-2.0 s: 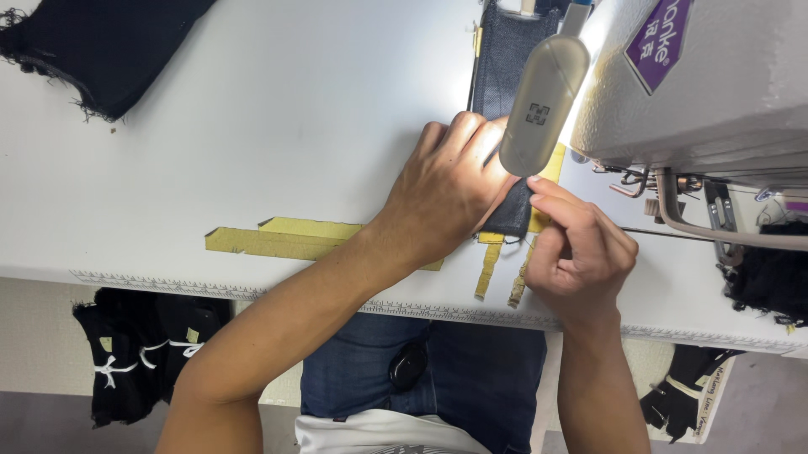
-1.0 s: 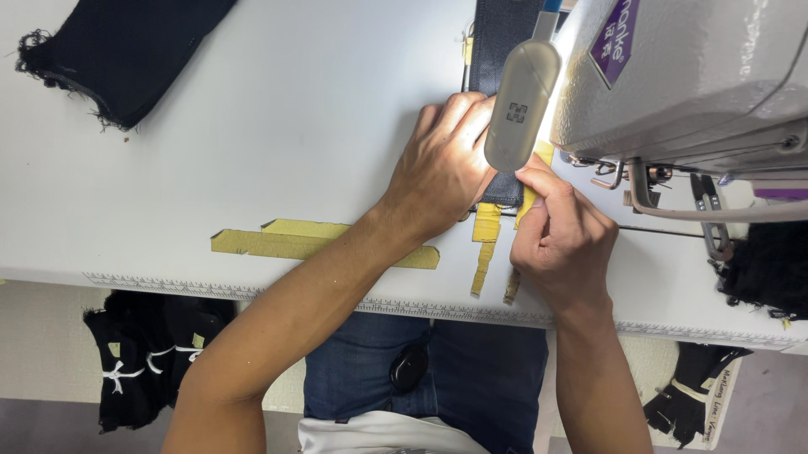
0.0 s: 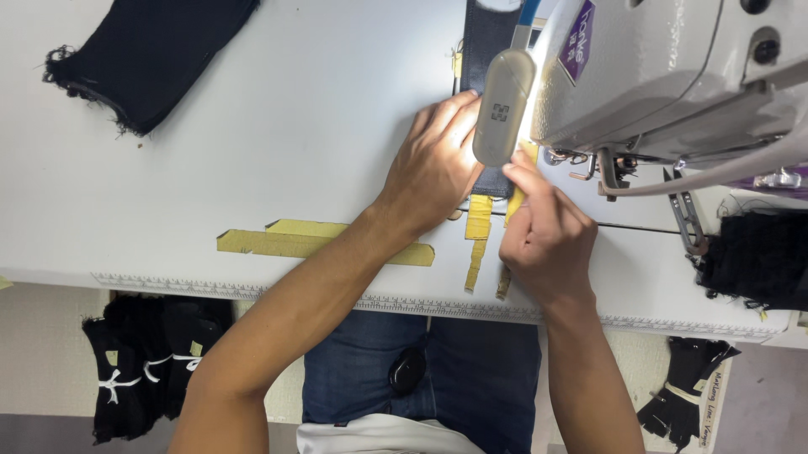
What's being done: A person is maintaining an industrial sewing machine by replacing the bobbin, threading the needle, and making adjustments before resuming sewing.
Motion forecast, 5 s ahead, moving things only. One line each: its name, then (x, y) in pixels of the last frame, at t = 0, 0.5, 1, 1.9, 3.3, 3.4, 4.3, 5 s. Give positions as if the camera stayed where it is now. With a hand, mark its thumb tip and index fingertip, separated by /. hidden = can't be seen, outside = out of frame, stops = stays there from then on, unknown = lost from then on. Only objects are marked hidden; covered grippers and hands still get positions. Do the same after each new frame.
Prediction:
dark fabric piece: (482, 78) (478, 80) (476, 88) (479, 83) (474, 100) (475, 99) (460, 112) (429, 186)
left hand: (486, 152)/(493, 132) (478, 213)/(500, 196) (481, 211)/(495, 198) (486, 196)/(500, 176) (491, 193)/(490, 147) (492, 191)/(492, 149) (502, 184)/(464, 169) (408, 225)/(423, 210)
right hand: (537, 202)/(506, 179) (544, 221)/(513, 198) (536, 232)/(505, 210) (537, 213)/(502, 194) (522, 230)/(493, 225) (520, 229)/(491, 225) (499, 261)/(474, 251) (499, 246)/(482, 237)

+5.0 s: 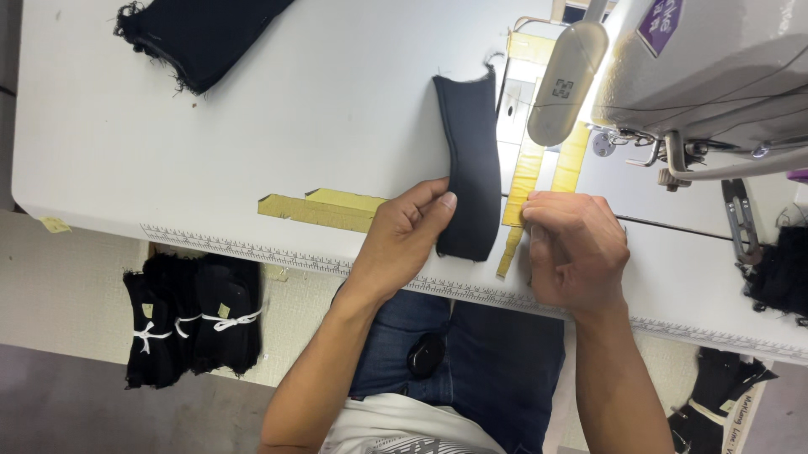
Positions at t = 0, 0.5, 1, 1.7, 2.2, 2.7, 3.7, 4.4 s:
dark fabric piece: (470, 166) (484, 187) (534, 305) (550, 206) (557, 210) (553, 210) (549, 213) (541, 215)
left hand: (445, 203)/(460, 191) (477, 238)/(488, 219) (508, 324)/(522, 330) (562, 140)/(541, 137) (570, 137)/(551, 152) (570, 158)/(538, 138) (502, 165)/(485, 176) (503, 135)/(514, 77)
right hand: (538, 231)/(521, 221) (533, 223)/(523, 215) (593, 251)/(592, 207) (623, 229)/(629, 218) (624, 231)/(629, 219) (619, 230)/(624, 218) (660, 248)/(687, 219) (600, 229)/(617, 196)

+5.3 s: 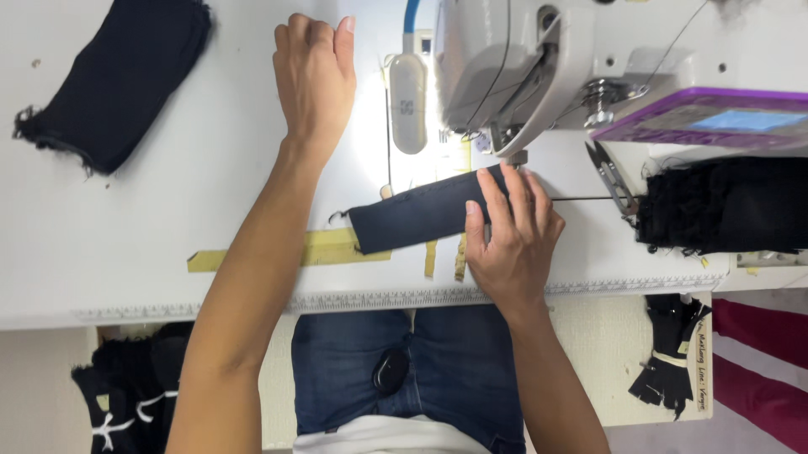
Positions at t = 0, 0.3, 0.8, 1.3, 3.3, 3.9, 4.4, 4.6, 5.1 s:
dark fabric piece: (432, 212) (430, 212) (432, 211) (430, 210) (434, 208) (431, 208) (416, 236) stops
loose dark thread with a tangle: hidden (344, 58) (381, 38) hidden hidden hidden (346, 47) (298, 70) (298, 70)
left hand: (347, 31)/(331, 54) (383, 117)/(390, 94) (402, 111)/(435, 77) (412, 121)/(420, 85) unknown
right hand: (476, 210)/(482, 180) (472, 213)/(479, 183) (469, 216)/(479, 186) (466, 224)/(473, 202) (468, 222)/(479, 201) (465, 226)/(474, 205) (447, 241)/(451, 227) (443, 241)/(447, 227) (453, 238)/(458, 225)

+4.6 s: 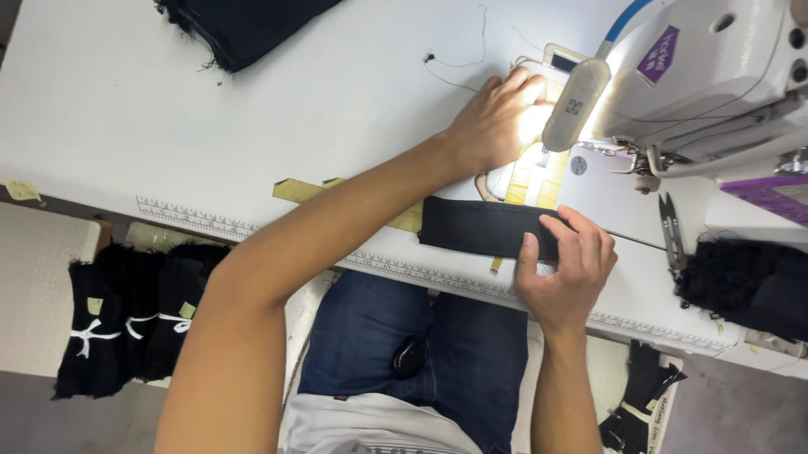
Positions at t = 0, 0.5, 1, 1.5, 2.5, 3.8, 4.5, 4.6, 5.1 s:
dark fabric piece: (492, 228) (499, 230) (498, 226) (491, 218) (492, 229) (661, 233) stops
metal bobbin case with bobbin: hidden hidden hidden hidden hidden (344, 286) (442, 288) (439, 281) (441, 292)
left hand: (541, 128)/(539, 116) (552, 76)/(551, 66) (352, 128)/(359, 138) (320, 261)/(323, 262) (291, 251)/(295, 262) (342, 288)/(343, 308) (429, 288)/(442, 274) (425, 291)/(440, 273) (436, 300)/(438, 281)
right hand: (535, 240)/(544, 228) (543, 240)/(553, 229) (542, 237)/(552, 226) (532, 225)/(543, 211) (546, 226)/(552, 212) (627, 274)/(626, 267) (457, 313)/(462, 266) (446, 302)/(447, 263) (429, 326)/(419, 309)

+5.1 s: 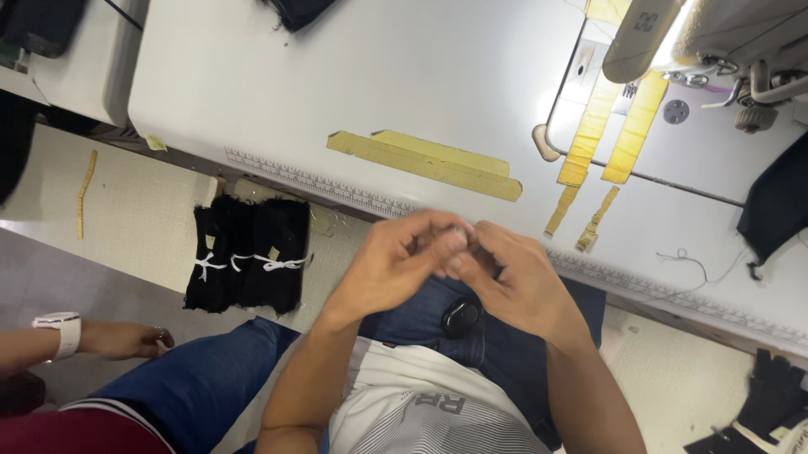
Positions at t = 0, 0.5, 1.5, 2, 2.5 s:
metal bobbin case with bobbin: (468, 238) (414, 257) (419, 113) (413, 117) (398, 122)
left hand: (460, 244)/(468, 228) (402, 278)/(436, 265) (420, 125)/(420, 116) (408, 120)/(416, 113) (390, 126)/(408, 117)
right hand: (452, 270)/(446, 254) (487, 402)/(468, 401) outside (791, 314)/(802, 280) (455, 182)/(462, 151)

